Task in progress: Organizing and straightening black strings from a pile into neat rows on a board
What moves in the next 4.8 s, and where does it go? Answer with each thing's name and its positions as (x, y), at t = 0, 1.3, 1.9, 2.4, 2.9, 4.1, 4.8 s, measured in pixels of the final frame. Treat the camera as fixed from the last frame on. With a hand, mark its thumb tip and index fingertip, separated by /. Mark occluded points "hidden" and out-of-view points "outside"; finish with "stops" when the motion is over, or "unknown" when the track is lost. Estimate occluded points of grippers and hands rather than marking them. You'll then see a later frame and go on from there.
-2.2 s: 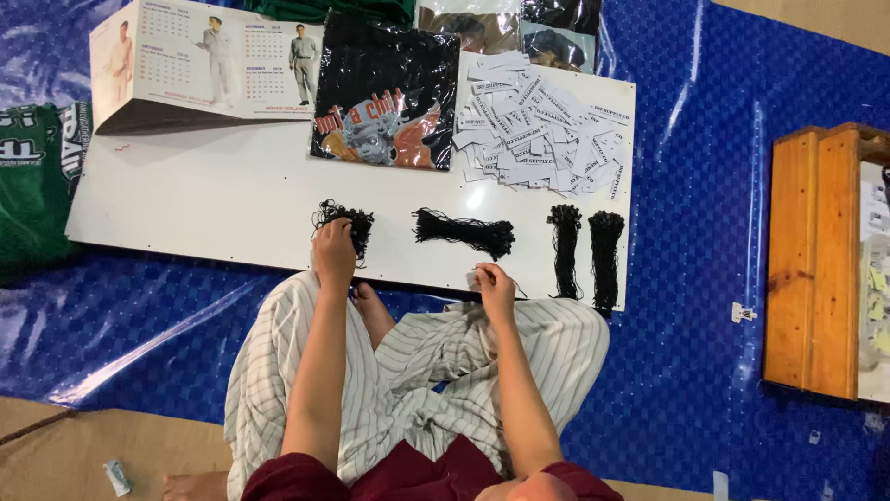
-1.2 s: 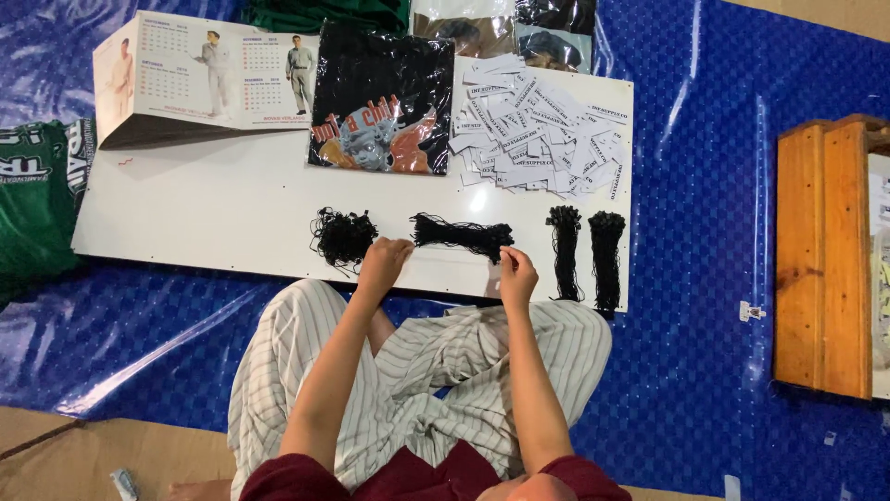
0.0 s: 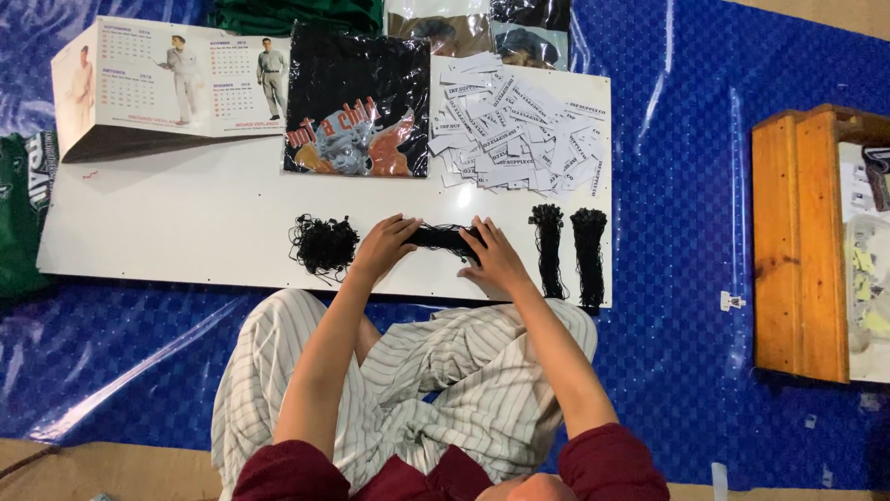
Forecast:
bundle of straightened black strings: (442, 239) (447, 245) (456, 249) (487, 247) (492, 249) stops
left hand: (418, 248)/(421, 222) (425, 262)/(427, 233) (424, 266)/(425, 260) (482, 286)/(481, 276) (485, 270)/(471, 259) (494, 285)/(488, 268) (413, 255)/(406, 240)
right hand: (455, 272)/(457, 228) (466, 270)/(463, 232) (484, 249)/(478, 230) (506, 214)/(481, 211) (531, 220)/(522, 192) (508, 277)/(509, 259) (514, 228)/(517, 211)

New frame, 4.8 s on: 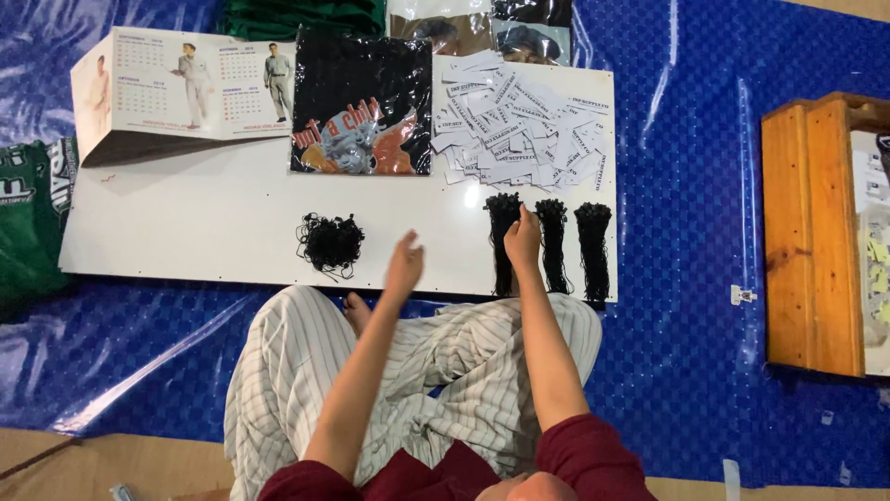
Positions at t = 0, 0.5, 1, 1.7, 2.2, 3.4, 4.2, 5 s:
tangled pile of black strings: (331, 242) (325, 239) (353, 243) (331, 239) (297, 230) stops
single black string: hidden hidden hidden (367, 239) (456, 230) (423, 232) (409, 213) (405, 211)
left hand: (420, 248)/(413, 233) (339, 260)/(332, 248) (342, 244)/(344, 260) (352, 252)/(352, 244) (313, 248)/(318, 238) (381, 236)/(384, 233) (372, 211)/(371, 210) (313, 207)/(306, 204)
right hand: (519, 219)/(523, 203) (506, 239)/(504, 217) (446, 262)/(438, 243) (378, 237)/(380, 236) (443, 244)/(445, 243) (466, 226)/(466, 226) (451, 215)/(449, 218) (445, 223)/(447, 219)

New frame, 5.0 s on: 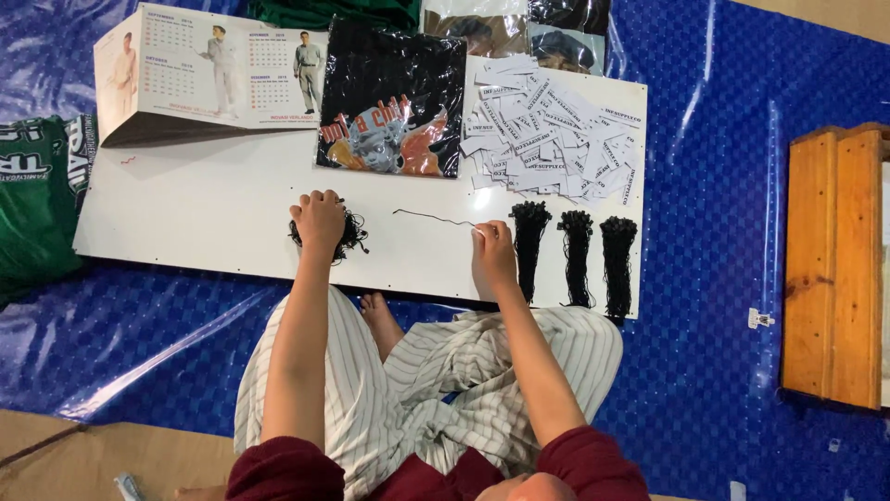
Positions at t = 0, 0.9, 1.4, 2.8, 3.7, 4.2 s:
tangled pile of black strings: (328, 231) (347, 228) (349, 230) (352, 239) (327, 228) (327, 228)
single black string: hidden (404, 240) (412, 242) (404, 262) (419, 260) (411, 256)
left hand: (340, 206)/(332, 203) (411, 240)/(410, 236) (372, 240)/(372, 236) (362, 249)/(362, 232) (407, 245)/(405, 244) (439, 272)/(444, 267)
right hand: (476, 233)/(477, 228) (412, 242)/(411, 235) (446, 246)/(443, 249) (439, 273)/(435, 275) (440, 275)/(434, 268) (453, 269)/(451, 265)

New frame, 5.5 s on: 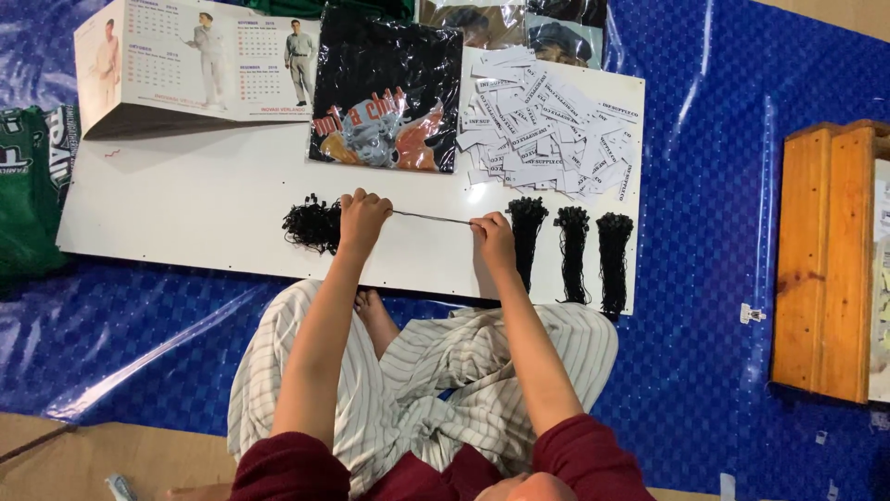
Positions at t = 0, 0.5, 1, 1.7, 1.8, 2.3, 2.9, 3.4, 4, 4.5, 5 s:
single black string: hidden hidden hidden hidden hidden hidden hidden (404, 267) (429, 237) (432, 225) (432, 219)
left hand: (389, 214)/(385, 211) (390, 213)/(386, 212) (391, 216)/(392, 207) (390, 213)/(390, 212) (391, 212)/(390, 211) (386, 214)/(389, 209) (350, 265)/(349, 267) (411, 272)/(406, 264) (382, 234)/(379, 233) (389, 221)/(384, 218) (386, 216)/(383, 211)
right hand: (470, 224)/(471, 223) (474, 223)/(474, 222) (473, 223)/(473, 219) (477, 223)/(476, 220) (478, 222)/(476, 220) (480, 225)/(477, 220) (459, 254)/(466, 245) (413, 265)/(410, 261) (481, 242)/(480, 242) (480, 230)/(482, 227) (482, 225)/(485, 225)

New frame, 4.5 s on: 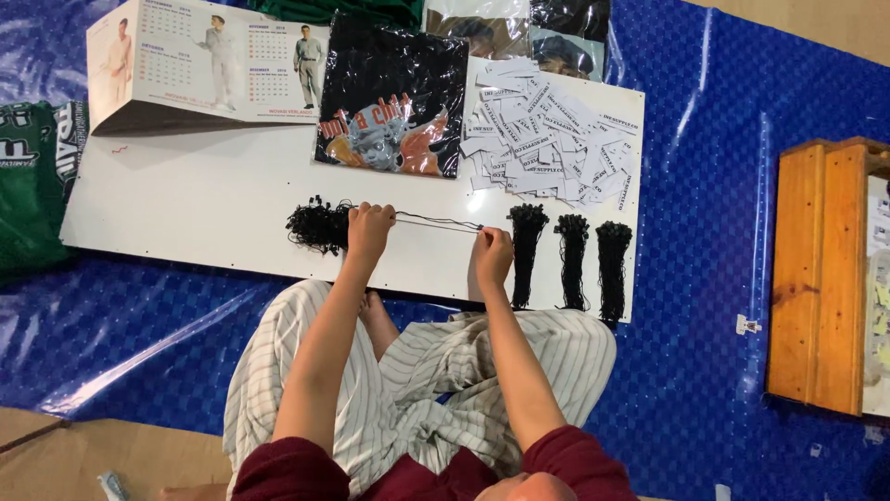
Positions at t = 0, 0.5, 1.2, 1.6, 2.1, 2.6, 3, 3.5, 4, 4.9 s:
single black string: hidden hidden hidden (378, 244) (416, 264) (416, 265) (430, 246) (439, 232) (439, 226) (442, 218)
left hand: (393, 222)/(389, 219) (391, 218)/(388, 212) (373, 251)/(364, 242) (399, 253)/(395, 252) (413, 267)/(412, 263) (417, 270)/(417, 266) (383, 241)/(383, 240) (395, 226)/(394, 227) (397, 220)/(395, 218) (401, 215)/(399, 213)
right hand: (482, 233)/(485, 230) (485, 228)/(488, 228) (419, 263)/(423, 253) (408, 258)/(407, 248) (421, 259)/(422, 255) (417, 269)/(420, 261) (476, 253)/(478, 247) (482, 242)/(483, 239) (483, 240)/(484, 236) (476, 227)/(478, 220)

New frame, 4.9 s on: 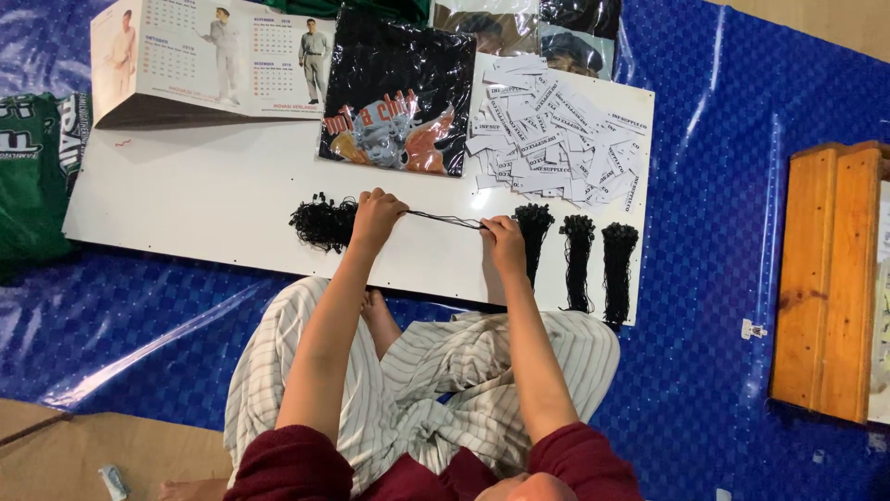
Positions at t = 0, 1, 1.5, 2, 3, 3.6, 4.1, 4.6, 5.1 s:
single black string: hidden hidden (381, 245) (408, 267) (445, 229) (443, 226) stops
left hand: (403, 214)/(402, 212) (374, 242)/(368, 237) (403, 259)/(401, 255) (412, 272)/(415, 266) (399, 228)/(397, 223) (398, 219)/(395, 212) (370, 258)/(366, 249) (360, 258)/(356, 251) (360, 242)/(362, 231)
right hand: (479, 228)/(482, 220) (475, 237)/(488, 218) (415, 269)/(425, 250) (413, 271)/(415, 260) (490, 235)/(491, 231) (489, 233)/(495, 227) (436, 258)/(436, 249) (384, 244)/(381, 235) (368, 226)/(365, 222)

